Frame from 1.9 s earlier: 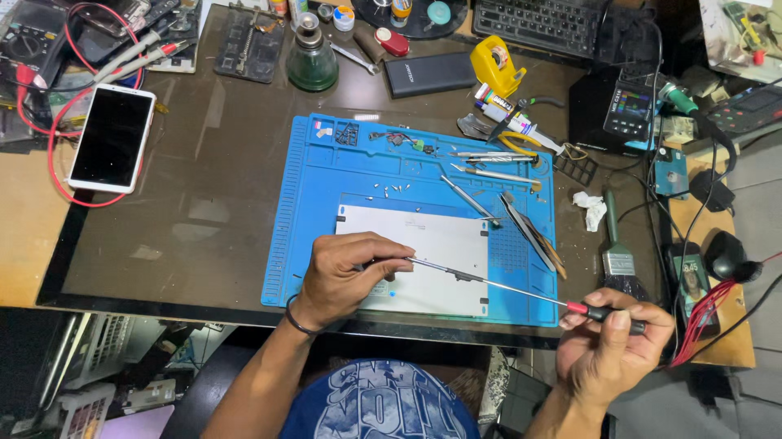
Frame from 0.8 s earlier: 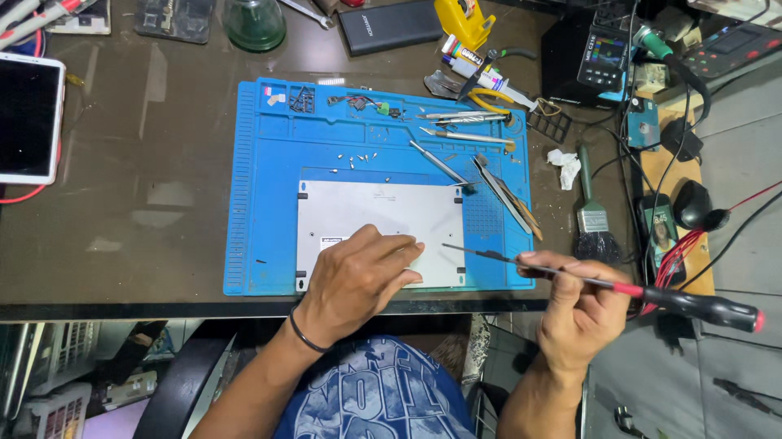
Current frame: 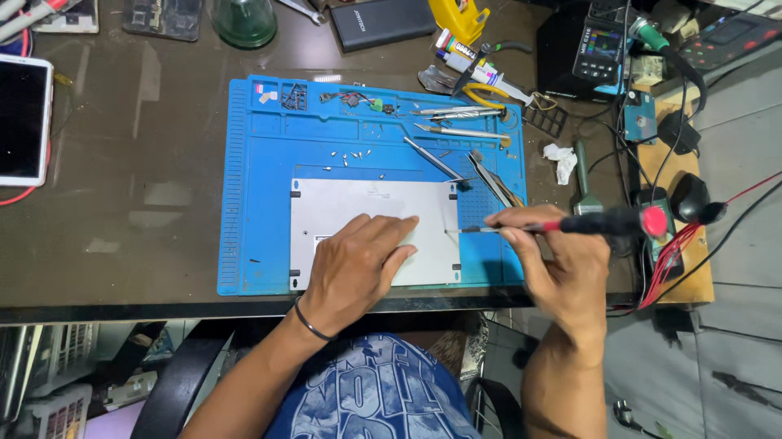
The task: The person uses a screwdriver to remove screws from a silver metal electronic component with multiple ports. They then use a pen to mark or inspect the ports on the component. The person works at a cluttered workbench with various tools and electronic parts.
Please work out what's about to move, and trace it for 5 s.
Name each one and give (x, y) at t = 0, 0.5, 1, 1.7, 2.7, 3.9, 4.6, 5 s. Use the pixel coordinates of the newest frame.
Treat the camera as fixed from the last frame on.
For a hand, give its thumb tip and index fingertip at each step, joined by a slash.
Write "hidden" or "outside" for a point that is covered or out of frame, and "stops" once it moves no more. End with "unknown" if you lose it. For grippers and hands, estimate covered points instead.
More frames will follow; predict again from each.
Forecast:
long screwdriver with red and black handle: (556, 226) (542, 204) (553, 225) (528, 224) (556, 217) (486, 278) (464, 280) (469, 277)
silver metal device with ports: (379, 213) (379, 213) (379, 213) (377, 238) (372, 234) stops
left hand: (413, 249)/(418, 228) (499, 221)/(489, 218) (471, 228)/(493, 201) (314, 236)/(307, 197) (301, 245)/(306, 214) (294, 252)/(296, 245) (310, 253)/(316, 243) (295, 248)/(315, 242)
right hand: (499, 225)/(501, 226) (478, 212)/(512, 233) (594, 234)/(608, 198) (551, 212)/(574, 203) (642, 210)/(669, 185) (554, 298)/(582, 293) (526, 307)/(570, 289) (543, 296)/(580, 286)

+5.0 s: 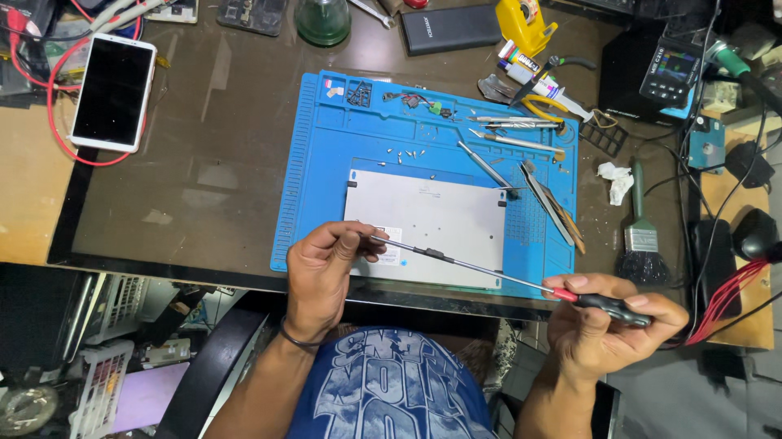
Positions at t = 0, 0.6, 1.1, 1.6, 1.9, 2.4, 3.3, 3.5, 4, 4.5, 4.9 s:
long screwdriver with red and black handle: (519, 282) (516, 286) (514, 283) (477, 239) (450, 221) (373, 208) (378, 194) (379, 191) (384, 179) (382, 192) (542, 224)
silver metal device with ports: (425, 229) (425, 229) (425, 229) (422, 233) (421, 233) (418, 259) (418, 259) (418, 259) (423, 239) (423, 238) (413, 254)
left hand: (354, 233)/(371, 231) (365, 242)/(380, 243) (366, 270)/(372, 265) (351, 253)/(344, 220) (354, 252)/(346, 222) (352, 237)/(346, 203) (390, 210)/(374, 204) (381, 201)/(378, 205) (361, 243)/(344, 181) (379, 288)/(343, 199) (374, 281)/(345, 200)
right hand: (594, 309)/(634, 305) (590, 316)/(628, 307) (566, 295)/(633, 285) (514, 254)/(574, 252) (483, 237)/(508, 204) (334, 220)/(436, 183) (342, 205)/(355, 149) (393, 210)/(357, 193) (357, 183)/(428, 161) (384, 169)/(432, 179) (359, 206)/(330, 183)

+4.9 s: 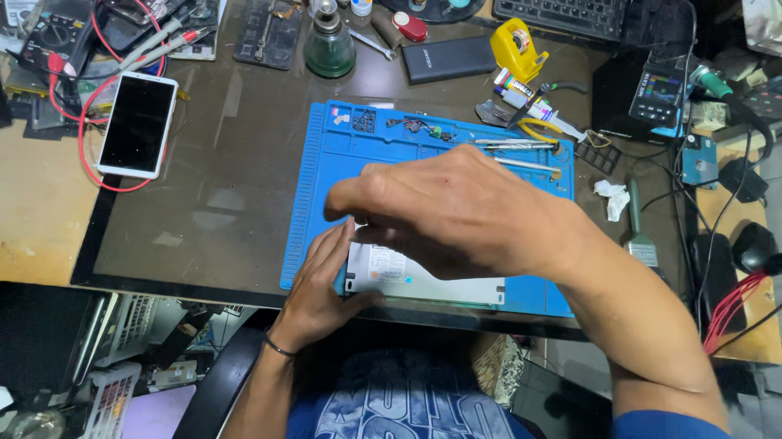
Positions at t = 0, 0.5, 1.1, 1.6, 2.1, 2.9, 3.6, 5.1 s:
long screwdriver with red and black handle: (522, 238) (684, 268) (511, 254) (525, 261) (538, 248) (550, 267) (698, 244) (591, 253)
silver metal device with ports: (415, 271) (428, 247) (429, 247) (430, 258) (449, 223) (448, 229) (457, 235) (455, 233)
left hand: (379, 297)/(350, 221) (359, 251)/(347, 212) (368, 233)/(352, 242) (363, 248)/(349, 244) (374, 228)/(353, 230) (367, 236)/(355, 235) (387, 246)/(374, 188) (392, 231)/(399, 209)
right hand: (363, 226)/(338, 206) (780, 231)/(733, 254) (489, 258)/(511, 271) (499, 270)/(517, 271) (506, 249)/(531, 260) (523, 265)/(537, 252) (766, 284)/outside (601, 278)/(617, 269)

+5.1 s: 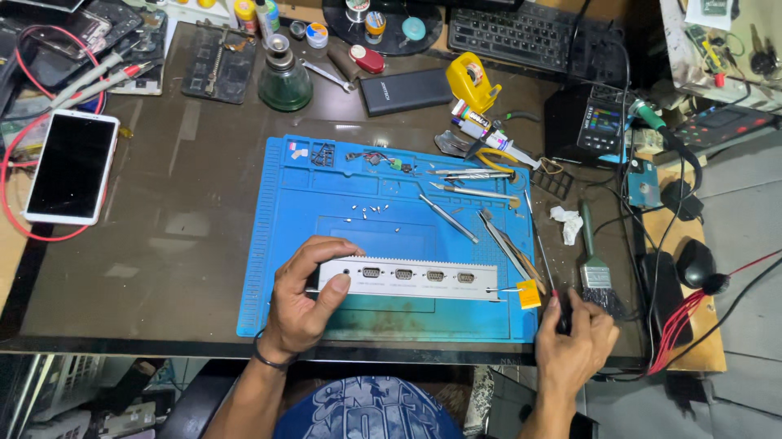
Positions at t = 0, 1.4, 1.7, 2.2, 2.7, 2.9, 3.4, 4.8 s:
long screwdriver with red and black handle: (549, 276) (544, 261) stops
silver metal device with ports: (409, 278) (406, 313) (411, 303) (407, 273) (405, 271) (406, 278) (383, 282) (391, 281)
silver pen-shaped tool: (448, 218) (607, 276) (531, 240) (444, 212) (533, 217) (552, 267) (404, 293) (404, 277)
left hand: (345, 277)/(353, 253) (338, 333)/(348, 327) (342, 303)/(351, 302) (340, 246)/(355, 247) (370, 265)/(369, 249) (389, 279)/(376, 256) (380, 283)/(380, 272) (386, 282)/(380, 275)
right hand: (558, 300)/(572, 291) (585, 303)/(586, 281) (505, 240)/(501, 228) (468, 206)/(465, 210) (495, 218)/(502, 212) (506, 253)/(506, 237) (394, 286)/(383, 272) (415, 280)/(410, 264)

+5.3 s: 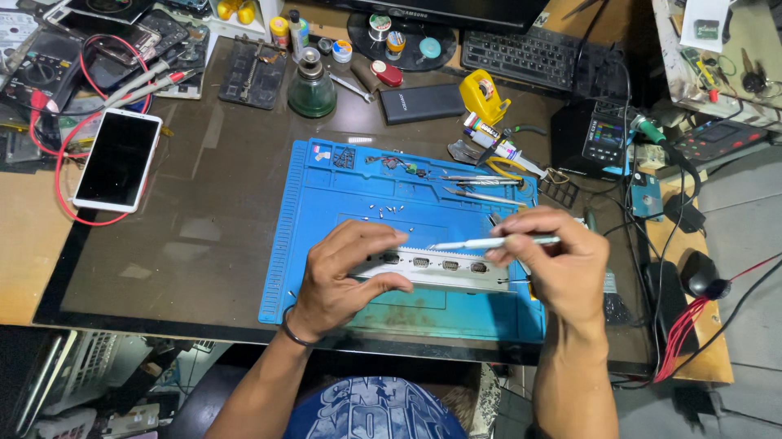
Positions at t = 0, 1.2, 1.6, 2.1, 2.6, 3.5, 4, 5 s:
silver pen-shaped tool: (491, 243) hidden hidden (449, 237) stops
left hand: (413, 279)/(405, 239) (374, 286)/(358, 240) stops
right hand: (506, 238)/(508, 228) (400, 209)/(398, 210) (397, 210)/(410, 208) (501, 244)/(496, 240) (490, 272)/(493, 272) (479, 266)/(469, 268) (467, 271)/(467, 271) (387, 212)/(386, 210)

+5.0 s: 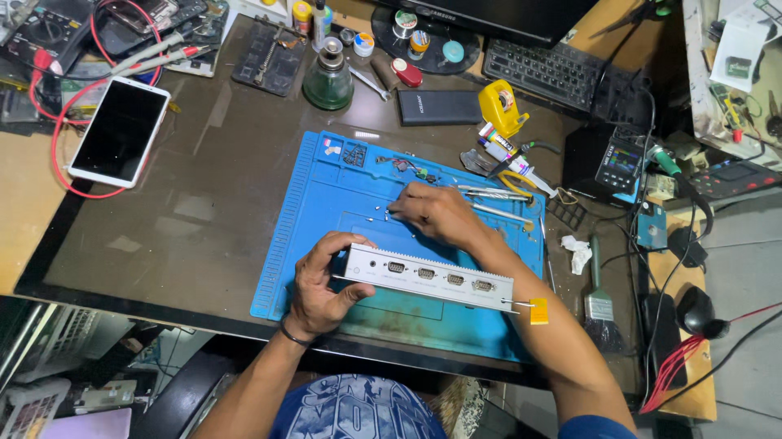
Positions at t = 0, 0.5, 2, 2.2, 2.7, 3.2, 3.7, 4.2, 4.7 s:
right hand: (394, 215)/(394, 212) (498, 238)/(486, 235) (474, 284)/(459, 285) (472, 285)/(456, 280) (508, 258)/(501, 248) (386, 213)/(379, 209) (467, 212)/(468, 201) (462, 277)/(445, 279) (440, 283)/(447, 292)

